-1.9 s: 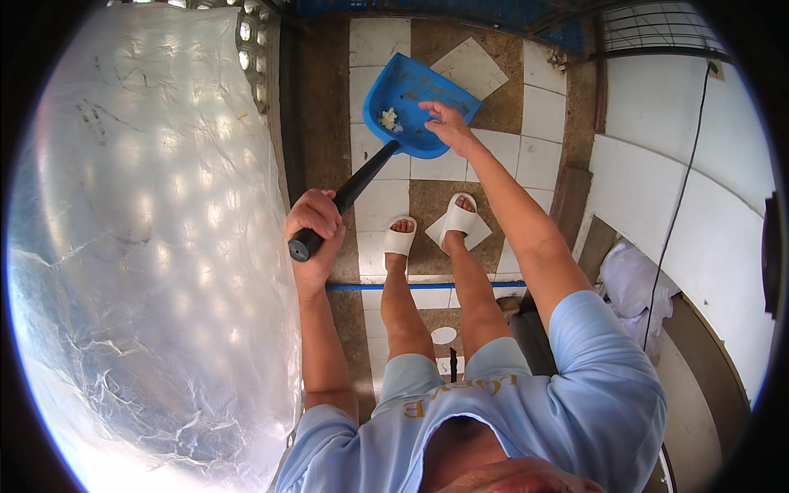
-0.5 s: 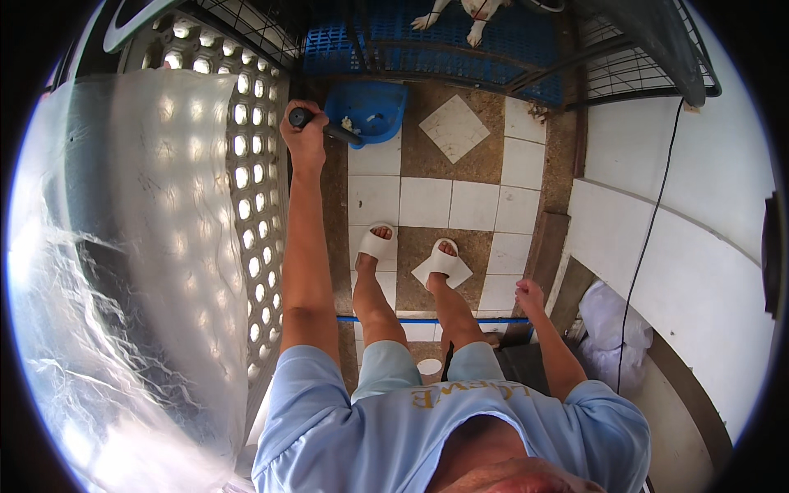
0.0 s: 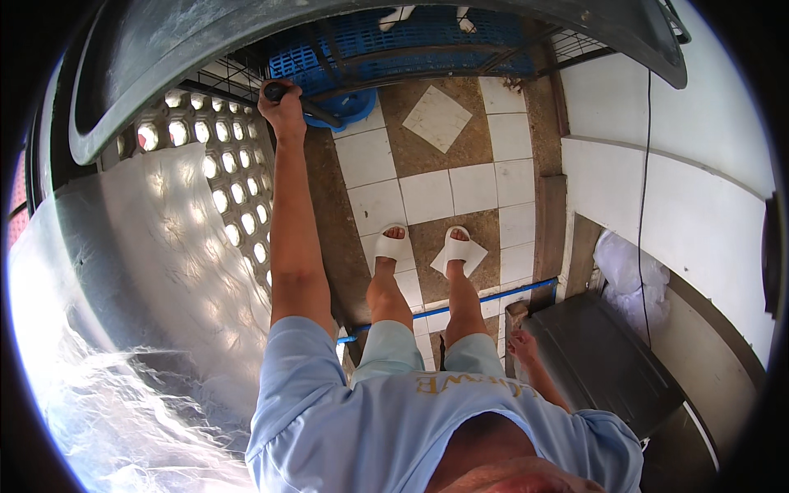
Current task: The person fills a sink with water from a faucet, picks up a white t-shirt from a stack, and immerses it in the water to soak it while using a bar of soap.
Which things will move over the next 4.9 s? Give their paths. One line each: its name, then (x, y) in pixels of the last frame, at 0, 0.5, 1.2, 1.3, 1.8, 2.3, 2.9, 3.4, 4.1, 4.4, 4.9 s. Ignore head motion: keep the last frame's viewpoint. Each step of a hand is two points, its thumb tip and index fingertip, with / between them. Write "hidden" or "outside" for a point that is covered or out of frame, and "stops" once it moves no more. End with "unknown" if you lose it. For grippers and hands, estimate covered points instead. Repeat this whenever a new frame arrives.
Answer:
left hand: (294, 89)/(287, 85) (300, 78)/(293, 76) (356, 219)/(342, 200) (360, 233)/(349, 214) (401, 268)/(400, 254) (481, 218)/(481, 208) (599, 430)/(611, 410) (595, 451)/(606, 420) (589, 410)/(583, 384) (539, 424)/(534, 408) (543, 492)/(549, 489)
right hand: (512, 338)/(511, 334) (498, 358)/(498, 354) (461, 418)/(461, 414) (442, 414)/(442, 409) (440, 415)/(440, 408) (406, 408)/(406, 402) (414, 415)/(413, 411) (420, 444)/(418, 440) (438, 452)/(436, 450) (440, 461)/(439, 458) (455, 478)/(456, 476)

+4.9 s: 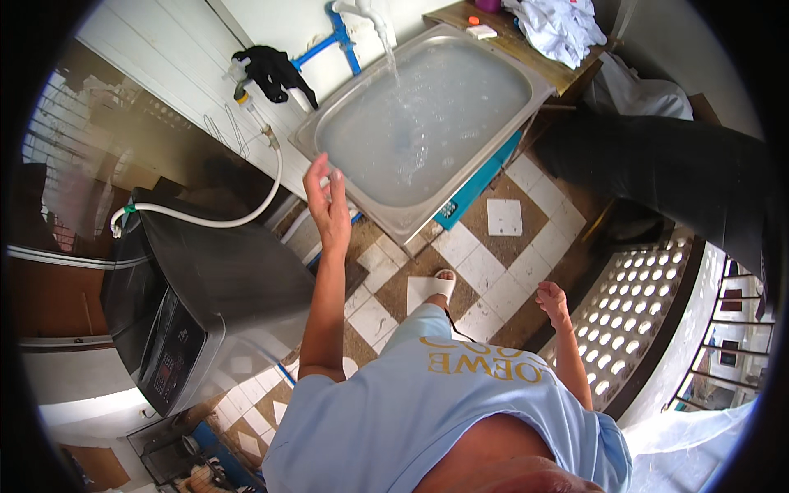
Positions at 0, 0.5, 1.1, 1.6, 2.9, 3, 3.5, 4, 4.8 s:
white plastic faucet handle: (366, 9) (359, 24) (348, 10) (348, 7) (358, 4) stops
white Dickies t-shirt: (555, 17) (555, 17) (555, 17) (555, 17) outside outside outside outside (656, 91)
left hand: (335, 174)/(323, 158) outside (352, 13)/outside (352, 10)/outside outside unknown
right hand: (539, 291)/(538, 285) (564, 291)/(563, 288) (589, 232)/(586, 230) outside unknown

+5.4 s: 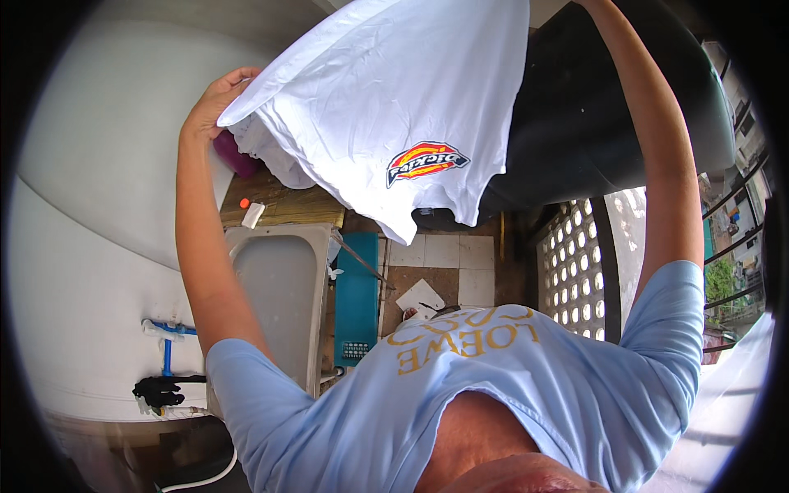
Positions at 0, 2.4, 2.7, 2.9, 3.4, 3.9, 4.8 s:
white Dickies t-shirt: (401, 105) (414, 211) (418, 193) (455, 178) (477, 194) (477, 184) (474, 229)
left hand: (254, 76)/(264, 76) (276, 55)/(278, 52) (255, 39)/(267, 27) (361, 167)/(287, 145) (371, 199)/(373, 201) (453, 240)/(420, 234) (411, 249)/(414, 235)
right hand: outside (453, 137)/(439, 138) (414, 89)/(404, 84) (448, 26)/(433, 45) (527, 73)/(521, 88) (491, 47)/(471, 63) (518, 158)/(514, 152)

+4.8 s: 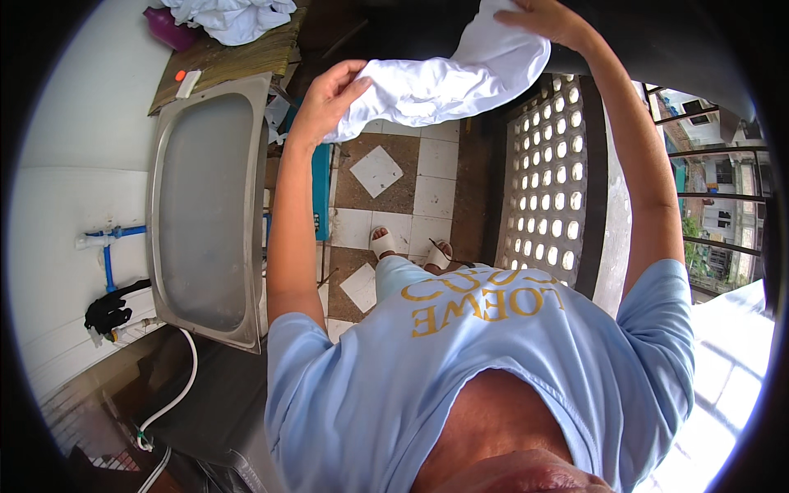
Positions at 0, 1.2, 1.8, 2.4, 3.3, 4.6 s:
white Dickies t-shirt: (444, 84) (352, 175) (293, 390) outside outside outside
left hand: (370, 84)/(374, 72) (343, 137)/(320, 99) (296, 423)/(299, 415) outside outside outside
right hand: (511, 8)/(507, 3) (375, 114)/(353, 98) (256, 348)/(254, 343) outside outside outside

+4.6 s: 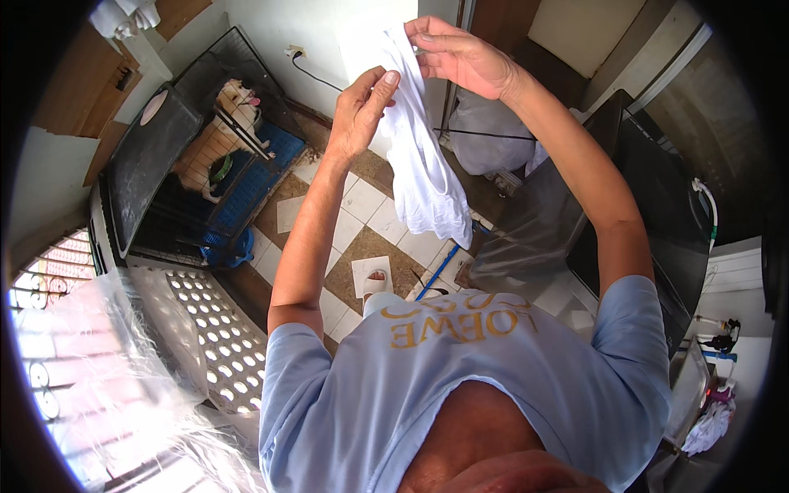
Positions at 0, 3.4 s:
white Dickies t-shirt: (422, 154) (469, 123)
left hand: (393, 71)/(397, 85) (367, 113)/(376, 116)
right hand: (424, 35)/(400, 35) (637, 34)/(635, 29)

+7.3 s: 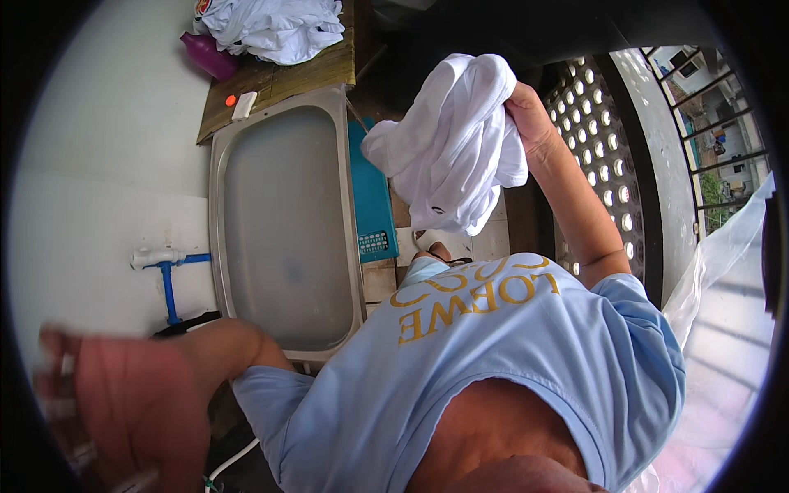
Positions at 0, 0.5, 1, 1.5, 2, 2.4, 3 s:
white Dickies t-shirt: (450, 142) (392, 61) (388, 58) (388, 40) (379, 44) (375, 46) (398, 80)
right hand: (490, 79)/(466, 80) (409, 16)/(394, 25) outside outside outside outside/(340, 7) (382, 18)/(368, 26)

